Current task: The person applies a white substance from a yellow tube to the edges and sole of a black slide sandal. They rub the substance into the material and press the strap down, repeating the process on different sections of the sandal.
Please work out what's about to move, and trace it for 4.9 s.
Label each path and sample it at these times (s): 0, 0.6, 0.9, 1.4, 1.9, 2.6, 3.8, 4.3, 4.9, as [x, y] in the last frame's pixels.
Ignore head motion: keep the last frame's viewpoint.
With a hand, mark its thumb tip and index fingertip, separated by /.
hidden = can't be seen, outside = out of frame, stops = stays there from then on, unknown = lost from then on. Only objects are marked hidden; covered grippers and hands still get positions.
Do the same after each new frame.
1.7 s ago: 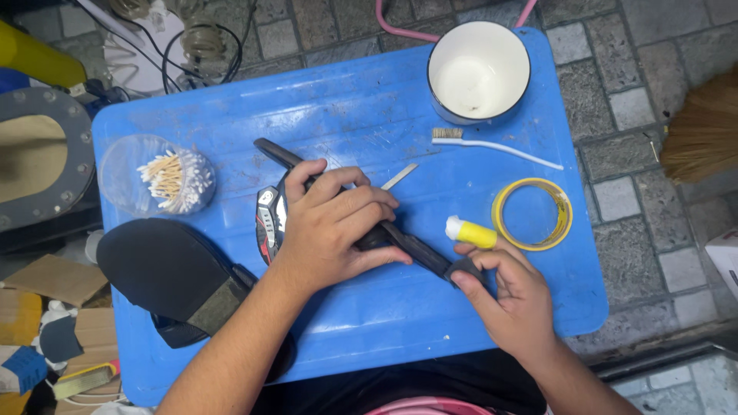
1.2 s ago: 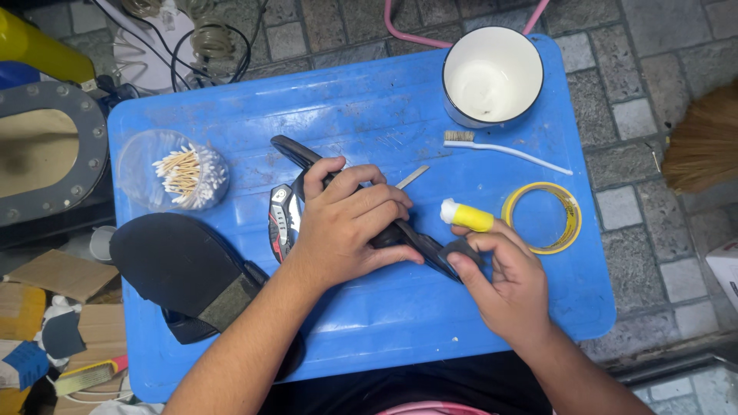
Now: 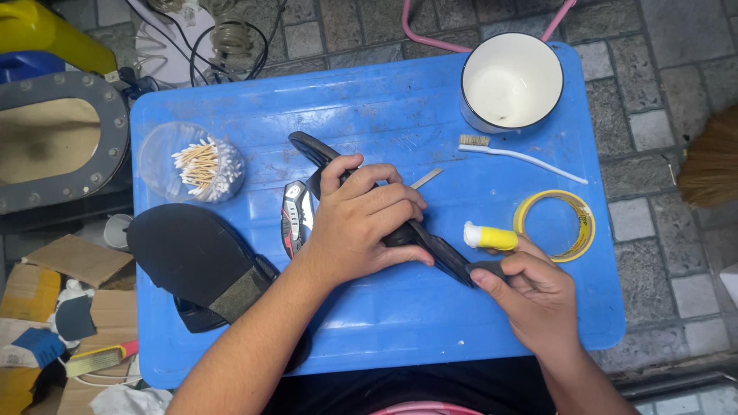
black slide sandal: [386, 219] [387, 219] [387, 220] [389, 221] [392, 219] [394, 219] [387, 213] [388, 216] [422, 241]
small dark gray sandpaper piece: [485, 270] [480, 267] [458, 247] [481, 272] [488, 278] [494, 279] [465, 243] [454, 233] [547, 262]
left hand: [436, 263]/[412, 221] [436, 264]/[411, 223] [438, 262]/[415, 219] [437, 264]/[412, 221] [438, 262]/[412, 223] [440, 258]/[416, 218] [435, 258]/[411, 214] [437, 258]/[407, 212] [458, 268]/[410, 212]
right hand: [473, 273]/[486, 274] [463, 271]/[480, 274] [452, 256]/[466, 258] [466, 274]/[476, 268] [474, 280]/[487, 284] [482, 282]/[487, 280] [455, 254]/[462, 253] [450, 243]/[461, 244] [536, 269]/[535, 265]

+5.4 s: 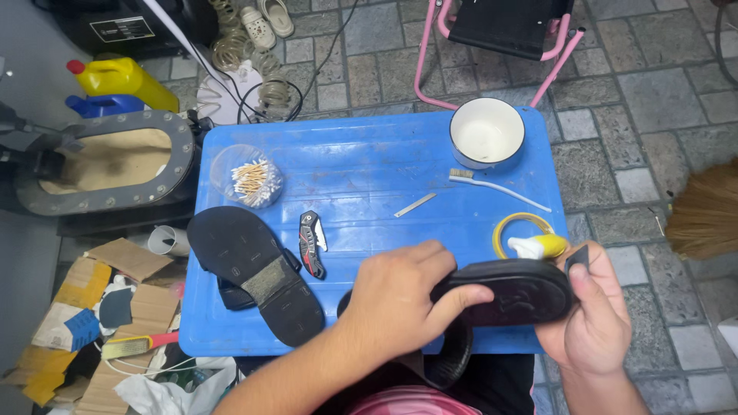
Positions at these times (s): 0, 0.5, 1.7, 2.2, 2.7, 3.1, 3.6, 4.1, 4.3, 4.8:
black slide sandal: [461, 302] [436, 364] [407, 337] [410, 339] [412, 347] [413, 343] stops
small dark gray sandpaper piece: [578, 258] [461, 306] [419, 286] [430, 284] [414, 293] [419, 287] [448, 286] [421, 291] [438, 284] [434, 283]
left hand: [485, 299]/[439, 283] [429, 362]/[424, 327] [419, 333]/[399, 317] [424, 331]/[405, 315] [431, 331]/[418, 310] [431, 332]/[423, 311] [435, 330]/[423, 316] stops
right hand: [574, 268]/[563, 270] [458, 312]/[449, 307] [419, 294]/[405, 278] [420, 294]/[411, 281] [419, 296]/[426, 291] [421, 296]/[423, 290] [450, 294]/[453, 292] [426, 296]/[430, 293] [428, 294]/[432, 293] [435, 290]/[435, 291]

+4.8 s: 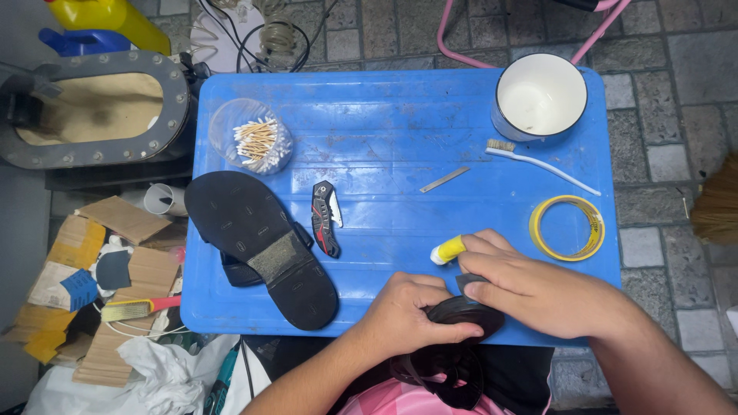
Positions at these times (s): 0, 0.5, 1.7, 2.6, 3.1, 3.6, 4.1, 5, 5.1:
black slide sandal: [447, 346] [438, 338] [430, 335] [389, 314] [407, 307] stops
small dark gray sandpaper piece: [470, 284] [454, 269] [493, 231] [456, 216] [456, 207] [457, 209] [462, 203] [470, 200] [466, 218]
left hand: [474, 335]/[455, 318] [452, 326]/[445, 293] [481, 317]/[456, 233] [434, 279]/[420, 215] [428, 275]/[424, 222] stops
right hand: [472, 292]/[470, 292] [458, 275]/[454, 278] [486, 238]/[488, 219] [464, 232]/[458, 204] [463, 220]/[459, 202] [467, 231]/[453, 208] [465, 232]/[451, 208] [469, 236]/[455, 212] [469, 236]/[456, 212]

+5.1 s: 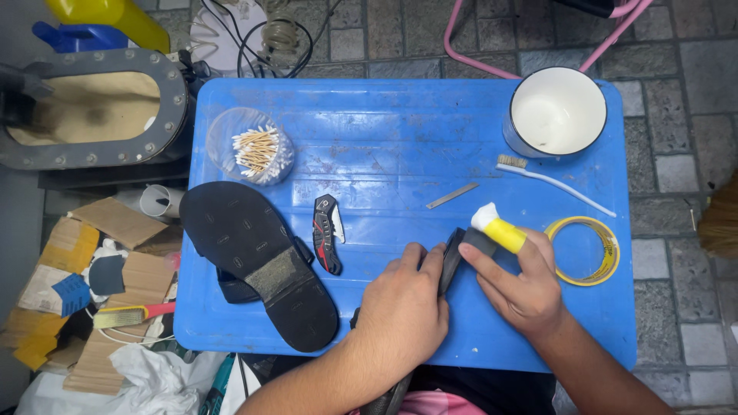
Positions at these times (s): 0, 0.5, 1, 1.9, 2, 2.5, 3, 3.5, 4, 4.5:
black slide sandal: [415, 334] [417, 335] [417, 336] [420, 344] [426, 348] [425, 386] [455, 409] [449, 402] [454, 397] [457, 395]
small dark gray sandpaper piece: [479, 242] [484, 235] [472, 252] [483, 236] [484, 240] [473, 320] [490, 359] [492, 365] [479, 367] [457, 382]
left hand: [437, 301]/[435, 244] [437, 302]/[435, 244] [437, 303]/[435, 245] [434, 318]/[437, 253] [433, 340]/[439, 270] [430, 404]/[442, 332] outside/[485, 389] outside/[473, 388] outside/[470, 387] outside/[468, 387]
right hand: [481, 259]/[469, 237] [473, 256]/[468, 237] [470, 258]/[463, 239] [481, 256]/[468, 235] [483, 262]/[470, 243] [488, 336]/[473, 310] [505, 368]/[493, 351] [489, 376]/[475, 337] [472, 382]/[461, 362] [465, 385]/[457, 366]

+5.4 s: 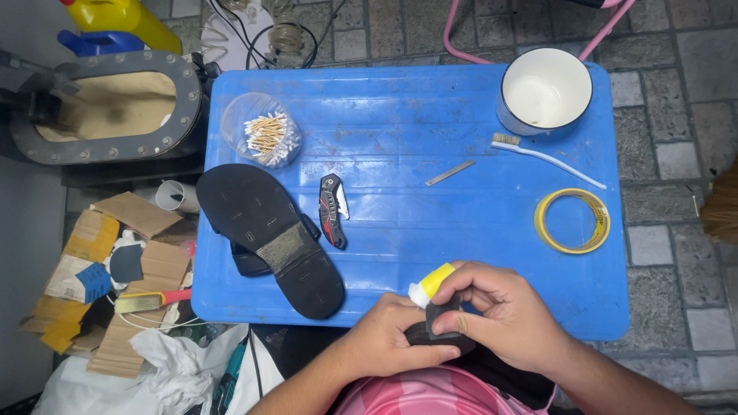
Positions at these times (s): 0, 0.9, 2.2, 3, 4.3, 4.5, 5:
black slide sandal: [438, 344] [431, 344] [435, 332] [464, 338] [468, 343] [460, 345] [465, 360]
small dark gray sandpaper piece: [442, 312] [471, 313] [468, 300] [479, 305] [492, 305] [518, 276] [508, 236]
left hand: [450, 359]/[446, 341] [441, 362]/[455, 333] [448, 347]/[455, 321] [485, 351]/[470, 337] [493, 356]/[482, 335] [468, 363]/[480, 324] [467, 375]/[460, 315]
right hand: [444, 324]/[441, 302] [462, 319]/[462, 320] [456, 313]/[462, 313] [460, 321]/[460, 305] [482, 312]/[482, 297] [502, 286]/[508, 276] [504, 263]/[500, 246]

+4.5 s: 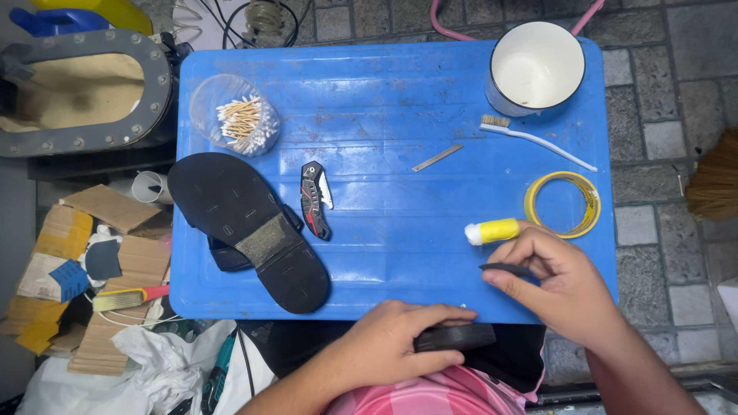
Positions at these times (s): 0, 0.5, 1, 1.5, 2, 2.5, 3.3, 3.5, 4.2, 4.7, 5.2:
black slide sandal: [450, 342] [454, 358] [413, 308] [383, 312] [379, 277] [381, 272] [383, 267] [381, 258] [375, 261] stops
small dark gray sandpaper piece: [507, 270] [498, 229] [461, 237] [459, 209] [453, 174] [443, 169] [442, 167] [442, 169] [425, 200] [421, 202] [414, 226]
left hand: [458, 361]/[469, 321] [456, 373]/[449, 312] [429, 301]/[413, 244] [428, 248]/[409, 242] [438, 209]/[416, 200] [433, 210]/[416, 197] [431, 226]/[402, 179] [405, 277]/[383, 208] [394, 273]/[386, 221] stops
right hand: [491, 281]/[498, 270] [493, 257]/[490, 240] [459, 250]/[442, 223] [456, 210]/[454, 188] [455, 181]/[446, 157] [457, 176]/[440, 158] [453, 181]/[444, 160] [453, 180]/[443, 160] [430, 217]/[419, 196] [425, 217]/[411, 200] [420, 231]/[403, 216]

